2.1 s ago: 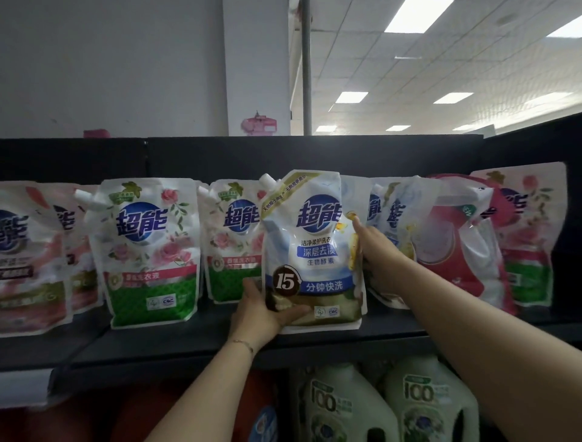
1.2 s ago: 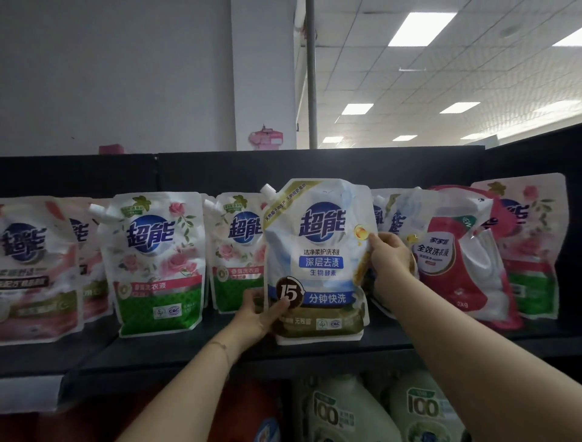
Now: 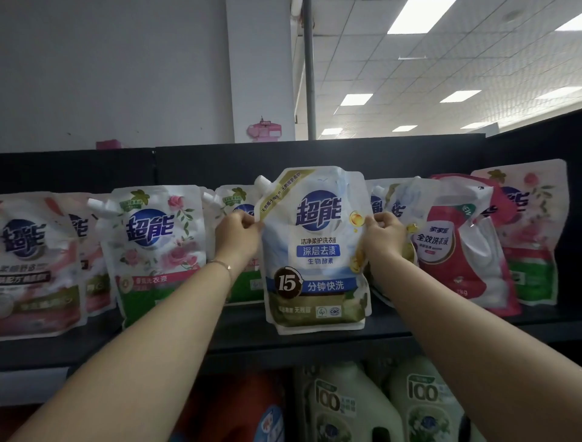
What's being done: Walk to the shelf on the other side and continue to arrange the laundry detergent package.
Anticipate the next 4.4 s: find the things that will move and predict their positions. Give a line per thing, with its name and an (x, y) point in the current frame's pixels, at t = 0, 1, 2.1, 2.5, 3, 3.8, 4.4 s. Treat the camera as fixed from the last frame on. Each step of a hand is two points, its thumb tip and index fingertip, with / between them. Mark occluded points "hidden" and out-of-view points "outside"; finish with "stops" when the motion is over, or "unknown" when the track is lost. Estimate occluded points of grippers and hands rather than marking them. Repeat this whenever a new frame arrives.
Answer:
blue and white detergent pouch: (316, 251) (317, 245) (326, 245) stops
blue and white detergent pouch: (407, 223) (407, 223) (407, 223) (407, 223) (442, 241) (435, 243) (433, 251)
red and white detergent pouch: (464, 244) (464, 244) (464, 244) (464, 244) (464, 244) (470, 241) (491, 238)
left hand: (260, 218)/(259, 220) (318, 315)/(311, 258) (356, 294)/(347, 274) (408, 272)/(383, 247) (411, 291)/(380, 262) (426, 298)/(379, 273) (419, 298)/(377, 271)
right hand: (372, 215)/(367, 218) (318, 305)/(306, 266) (378, 292)/(360, 262) (434, 279)/(431, 277) (423, 290)/(415, 274) (410, 261)/(420, 249) (452, 293)/(456, 246)

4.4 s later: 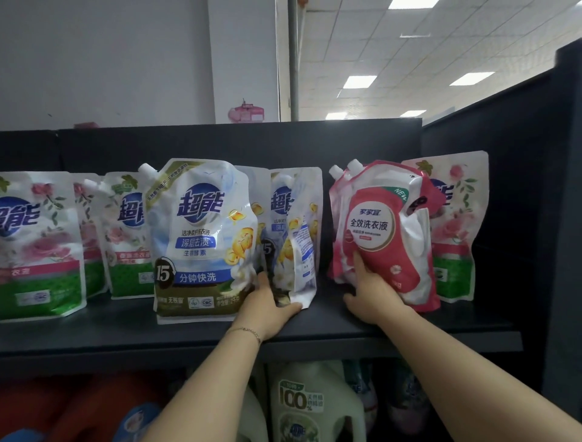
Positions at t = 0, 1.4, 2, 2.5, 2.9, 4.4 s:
blue and white detergent pouch: (296, 251) (301, 237) (302, 236) (301, 234) (299, 234) (308, 233)
red and white detergent pouch: (387, 237) (399, 237) stops
left hand: (302, 300)/(270, 269) (304, 301)/(288, 268) (302, 303)/(287, 275) (304, 287)/(292, 245) (307, 284)/(295, 241) (274, 231)/(278, 237)
right hand: (345, 295)/(359, 244) (303, 278)/(307, 268) (309, 269)/(314, 256) (297, 245)/(298, 246) (295, 242)/(297, 245) (320, 240)/(323, 236)

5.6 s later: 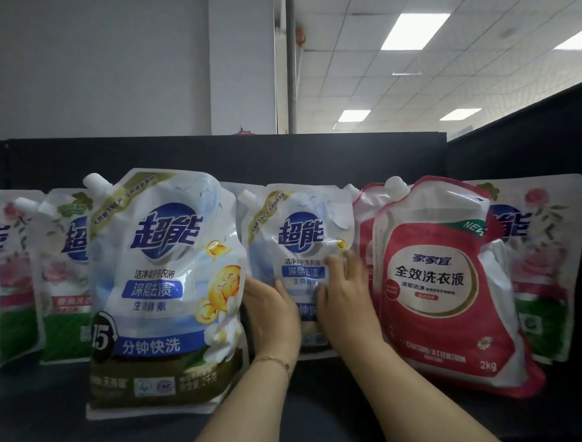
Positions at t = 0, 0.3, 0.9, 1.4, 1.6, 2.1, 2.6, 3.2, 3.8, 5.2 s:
red and white detergent pouch: (446, 283) (446, 283) (446, 283) (446, 283) (446, 283) (444, 273) (440, 273) (420, 268) (433, 269) (428, 260)
left hand: (277, 274)/(237, 263) (282, 285)/(271, 272) (294, 291)/(286, 301) (295, 295)/(289, 308) (318, 303)/(292, 302) (391, 227)/(377, 244) (383, 220)/(377, 247) (354, 219)/(353, 249) (440, 380)/(409, 266) (464, 352)/(407, 263)
right hand: (321, 289)/(327, 262) (303, 294)/(322, 310) (300, 316)/(303, 310) (306, 312)/(311, 312) (339, 312)/(340, 307) (485, 301)/(478, 264) (463, 244)/(476, 263) (467, 236)/(473, 240) (418, 354)/(411, 257) (428, 311)/(423, 251)

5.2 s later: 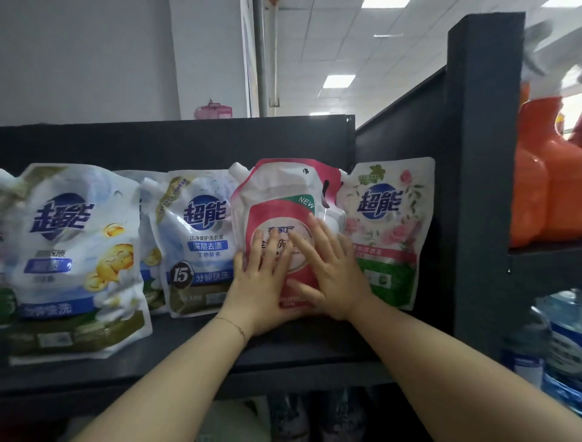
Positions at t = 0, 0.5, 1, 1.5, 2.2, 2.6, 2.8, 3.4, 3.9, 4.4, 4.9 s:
rose-print green and white detergent pouch: (386, 232) (387, 232) (382, 233) (375, 241) (351, 238) (290, 216) (199, 208) outside outside outside outside
left hand: (312, 305)/(288, 237) (342, 300)/(343, 278) (350, 289)/(348, 273) (341, 268)/(331, 253) (333, 259)/(345, 272) (252, 250)/(302, 270) (165, 243)/(215, 245) outside outside outside outside
right hand: (290, 275)/(293, 227) (393, 245)/(430, 229) (383, 233)/(395, 231) (365, 234)/(364, 248) (349, 219)/(352, 230) (280, 193)/(274, 204) (193, 182)/(188, 193) outside outside outside outside

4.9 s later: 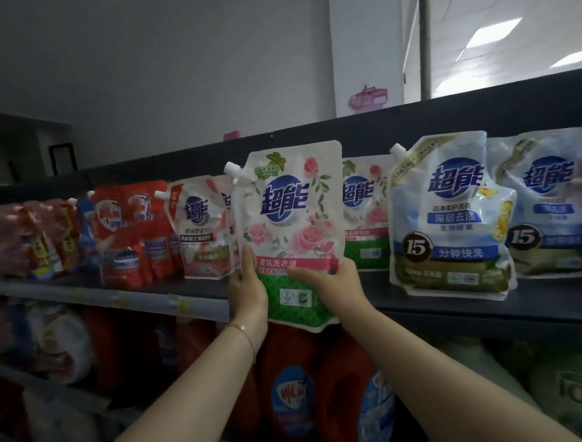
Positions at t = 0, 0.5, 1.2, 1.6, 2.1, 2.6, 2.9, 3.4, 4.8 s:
rose-print green and white detergent pouch: (291, 235) (340, 221) (338, 218) (346, 218) stops
left hand: (244, 245)/(255, 258) (296, 227)/(302, 245) (339, 280)/(320, 216) (343, 280)/(332, 224) (343, 276)/(339, 219) (282, 272)/(262, 216) (275, 278)/(265, 218) (276, 275)/(262, 217) (437, 284)/(429, 217)
right hand: (288, 272)/(297, 260) (327, 245)/(353, 253) (325, 276)/(325, 220) (330, 250)/(342, 214) (333, 250)/(345, 214) (285, 265)/(279, 215) (280, 276)/(280, 216) (277, 273)/(278, 220) (431, 250)/(444, 206)

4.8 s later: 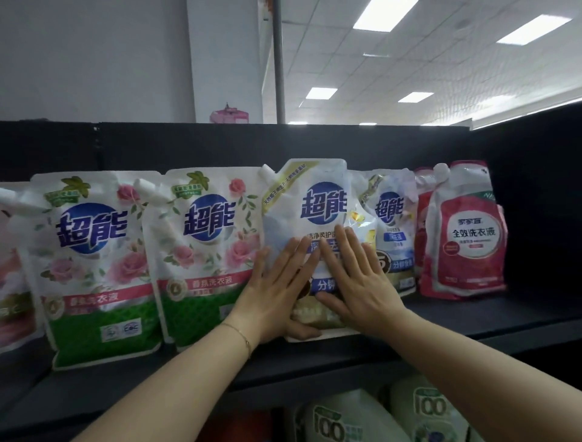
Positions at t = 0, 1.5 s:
red and white detergent pouch: (466, 232) (485, 226)
left hand: (320, 326)/(308, 248) (436, 288)/(448, 251)
right hand: (314, 288)/(324, 236) (469, 291)/(476, 229)

